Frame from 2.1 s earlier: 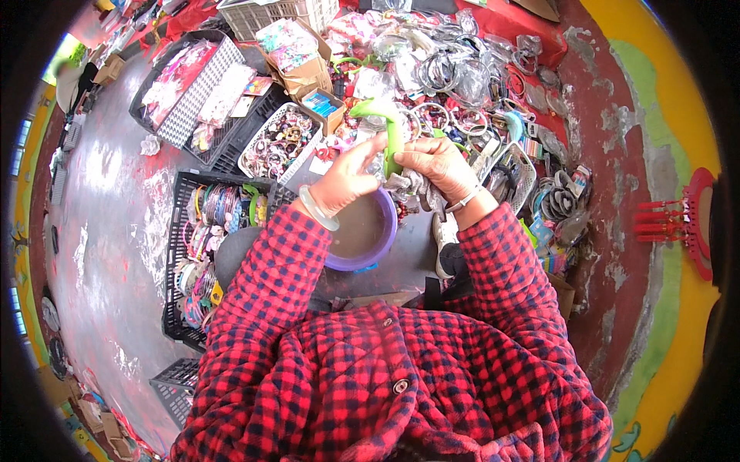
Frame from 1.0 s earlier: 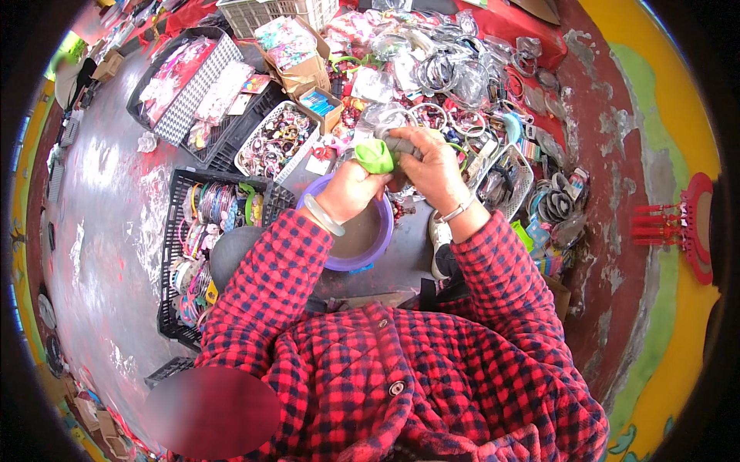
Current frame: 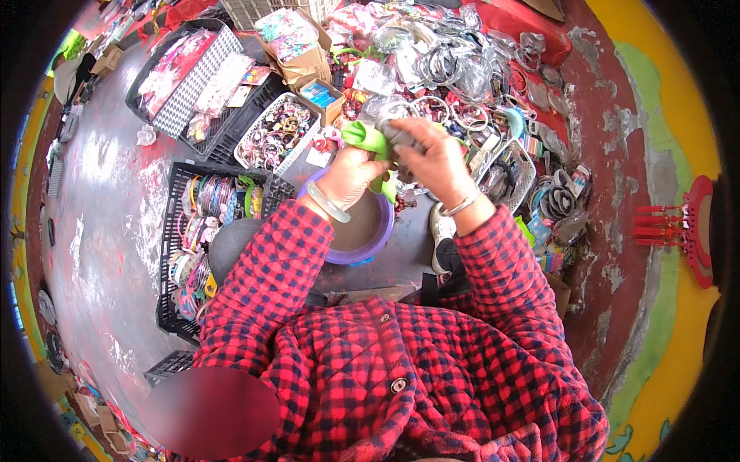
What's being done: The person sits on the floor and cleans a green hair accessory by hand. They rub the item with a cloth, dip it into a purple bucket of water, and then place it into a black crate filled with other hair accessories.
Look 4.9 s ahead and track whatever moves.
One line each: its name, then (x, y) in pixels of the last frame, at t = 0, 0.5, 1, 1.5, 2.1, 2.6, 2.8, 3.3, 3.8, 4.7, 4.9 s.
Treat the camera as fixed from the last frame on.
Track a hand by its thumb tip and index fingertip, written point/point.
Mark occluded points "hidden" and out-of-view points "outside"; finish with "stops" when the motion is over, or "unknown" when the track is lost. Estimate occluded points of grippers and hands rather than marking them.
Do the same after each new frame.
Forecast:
green headband with ears: (372, 147) (368, 136) (357, 140) (351, 129) (350, 125) (338, 129) (340, 123) (343, 139) (357, 118) (355, 138) (357, 142)
grey cleaning cloth: (399, 141) (421, 142) (380, 137) (363, 174) (364, 143) (412, 147) (376, 177) (365, 182) (378, 178) (370, 165) (369, 167)
left hand: (389, 163)/(396, 147) (382, 147)/(390, 133) (371, 155)/(379, 132) (351, 129)/(367, 119) (343, 125)/(363, 126) (314, 109)/(334, 107) (339, 119)/(345, 110) (335, 125)/(345, 115) (365, 132)/(380, 131) (315, 118)/(327, 123) (318, 122)/(331, 127)
right hand: (403, 148)/(397, 123) (424, 129)/(420, 110) (387, 158)/(376, 138) (382, 177)/(363, 165) (374, 172)/(360, 164) (412, 138)/(406, 120) (377, 159)/(377, 124) (363, 184)/(357, 159) (368, 166)/(365, 139) (371, 172)/(362, 149) (373, 176)/(368, 161)

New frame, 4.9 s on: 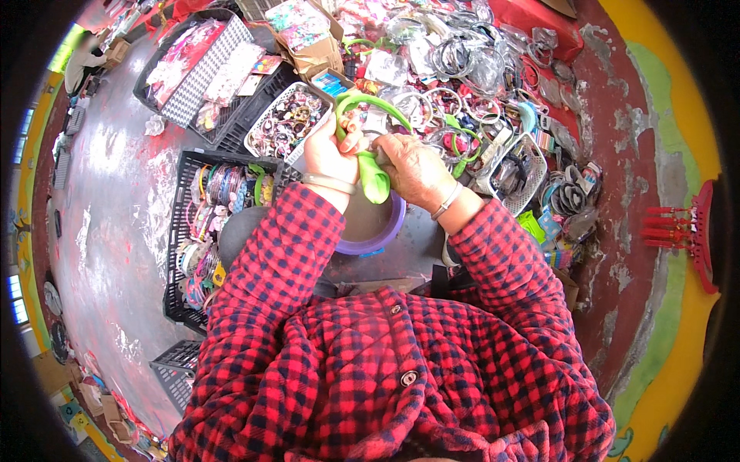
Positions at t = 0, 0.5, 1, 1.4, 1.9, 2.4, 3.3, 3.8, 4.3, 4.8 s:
green headband with ears: (371, 131) (369, 125) (345, 125) (172, 210) (166, 309) (203, 308) (201, 294) (199, 279) (204, 291) (203, 278)
grey cleaning cloth: (383, 156) (380, 162) (392, 146) (415, 157) (417, 182) (415, 210) (417, 210) (422, 208) (420, 206) (423, 212)
left hand: (332, 109)/(344, 115) (331, 100)/(346, 107) (298, 98)/(311, 108) (148, 216)/(152, 201) (170, 325)/(168, 325) (197, 328)/(190, 321) (198, 316)/(192, 313) (193, 300)/(186, 296) (183, 303)/(182, 293) (181, 286)/(183, 282)
right hand: (387, 165)/(382, 150) (385, 165)/(379, 150) (406, 153)/(399, 140) (420, 150)/(418, 140) (422, 172)/(415, 159) (423, 202)/(414, 187) (423, 205)/(416, 189) (425, 204)/(420, 191) (423, 202)/(419, 190) (425, 209)/(423, 195)

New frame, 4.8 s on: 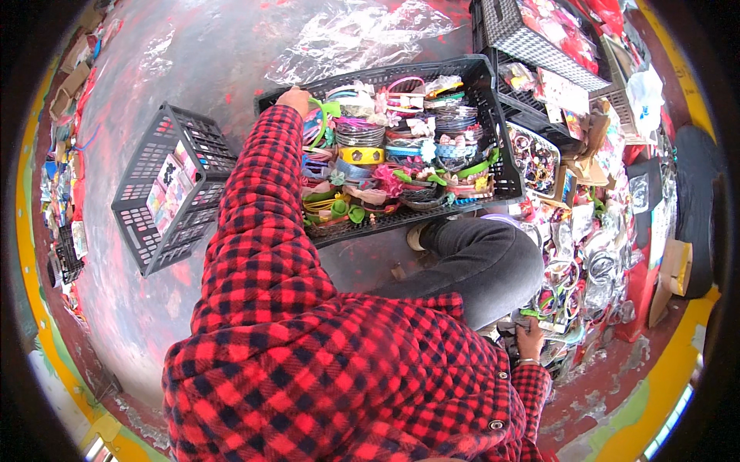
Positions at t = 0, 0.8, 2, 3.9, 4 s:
green headband with ears: (319, 118) (301, 120) (310, 112) (304, 115) (304, 115)
green headband with ears: (535, 306) (535, 306) (535, 306) (565, 325) (569, 330)
grey cleaning cloth: (515, 326) (512, 323) (566, 347) hidden hidden
left hand: (304, 100)/(307, 99) (296, 128)/(286, 107) (307, 104)/(302, 95) (578, 308)/(569, 311) (577, 309)/(569, 311)
right hand: (519, 328)/(526, 319) (516, 322)/(522, 314) (580, 351)/(587, 339) (555, 319)/(552, 319) (558, 322)/(555, 322)

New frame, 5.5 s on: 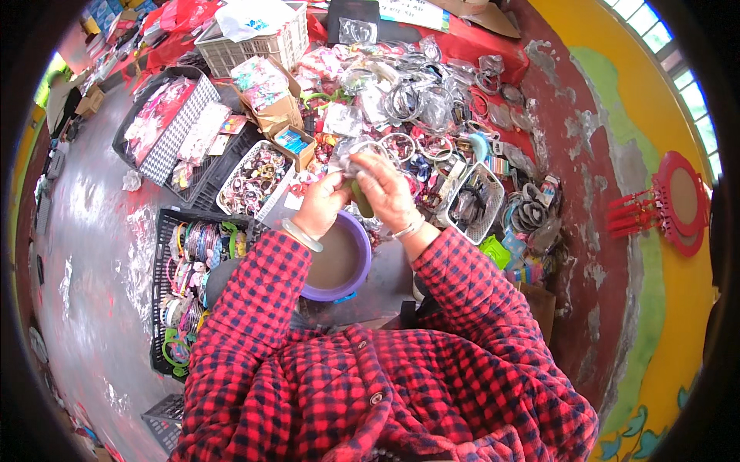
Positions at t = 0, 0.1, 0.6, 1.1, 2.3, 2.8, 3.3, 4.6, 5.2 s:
green headband with ears: (361, 194) (360, 195) (359, 193) (366, 192) (339, 164) (332, 158) (348, 165) (343, 189) (350, 187)
grey cleaning cloth: (350, 169) (352, 170) (356, 163) (368, 153) (423, 173) (357, 176) (380, 181) (343, 166) (344, 162)
left hand: (352, 189)/(360, 175) (353, 191)/(361, 178) (349, 190)/(355, 171) (353, 199)/(364, 183) (334, 177)/(338, 156) (346, 183)/(347, 160) (360, 195)/(367, 174) (322, 164)/(343, 160) (321, 161)/(349, 151)
right hand: (363, 177)/(356, 156) (362, 176)/(355, 160) (369, 166)/(362, 153) (379, 160)/(371, 146) (444, 137)/(438, 126) (348, 177)/(360, 149) (373, 156)/(381, 157) (355, 171)/(346, 155) (362, 171)/(348, 153)

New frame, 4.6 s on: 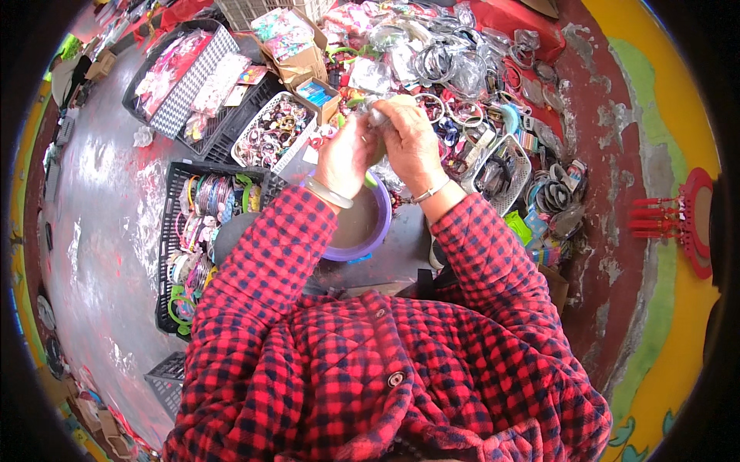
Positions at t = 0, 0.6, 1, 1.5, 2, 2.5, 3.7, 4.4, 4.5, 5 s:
green headband with ears: (370, 144) (378, 142) (371, 146) (351, 104) (367, 130) (366, 136) (330, 122) (346, 131) stops
grey cleaning cloth: (375, 119) (376, 115) (376, 114) (356, 136) (371, 126) (370, 127) (402, 130) (370, 170) (371, 172) (379, 183)
left hand: (351, 115)/(374, 113) (350, 112)/(381, 104) (355, 122)/(384, 115) (331, 100)/(355, 93) (346, 109)/(369, 103) (348, 114)/(367, 108) (301, 97)/(319, 97) (326, 102)/(333, 108) (328, 104)/(334, 111) (318, 103)/(319, 112)
right hand: (387, 126)/(379, 107) (395, 126)/(381, 105) (396, 124)/(386, 103) (370, 148)/(355, 134) (383, 135)/(369, 122) (381, 133)/(371, 120) (408, 111)/(404, 98) (359, 160)/(364, 123) (358, 162)/(361, 121) (373, 176)/(363, 153)

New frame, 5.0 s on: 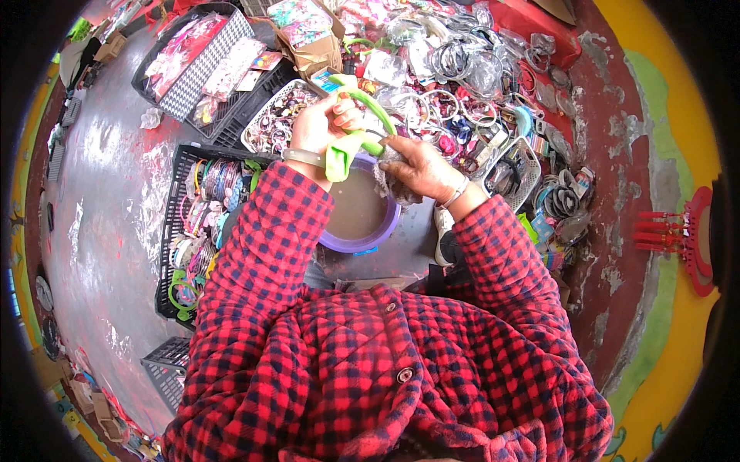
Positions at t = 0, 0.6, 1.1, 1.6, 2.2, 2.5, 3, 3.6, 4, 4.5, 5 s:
green headband with ears: (360, 122) (317, 109) (335, 114) (371, 133) (365, 130) (385, 130) (387, 141) (365, 136) (347, 109) (360, 110) (327, 99)
grey cleaning cloth: (394, 176) (426, 167) (418, 121) (396, 119) (383, 128) (414, 125) (447, 130) (370, 132) (420, 120) (366, 125) (428, 135)
left hand: (337, 91)/(338, 99) (296, 82)/(301, 90) (337, 97)/(342, 93) (370, 123)/(376, 121) (370, 133)/(373, 133) (381, 120)/(392, 113) (384, 119)/(398, 120) (364, 119)/(372, 114) (341, 93)/(355, 87) (351, 98)/(372, 94) (361, 105)/(332, 68)
right hand: (389, 168)/(380, 144) (420, 156)/(418, 146) (419, 116)/(427, 89) (409, 124)/(407, 104) (381, 142)/(389, 116) (409, 117)/(413, 108) (461, 103)/(454, 101) (392, 142)/(369, 126) (427, 128)/(420, 106) (386, 144)/(371, 123) (436, 111)/(430, 107)

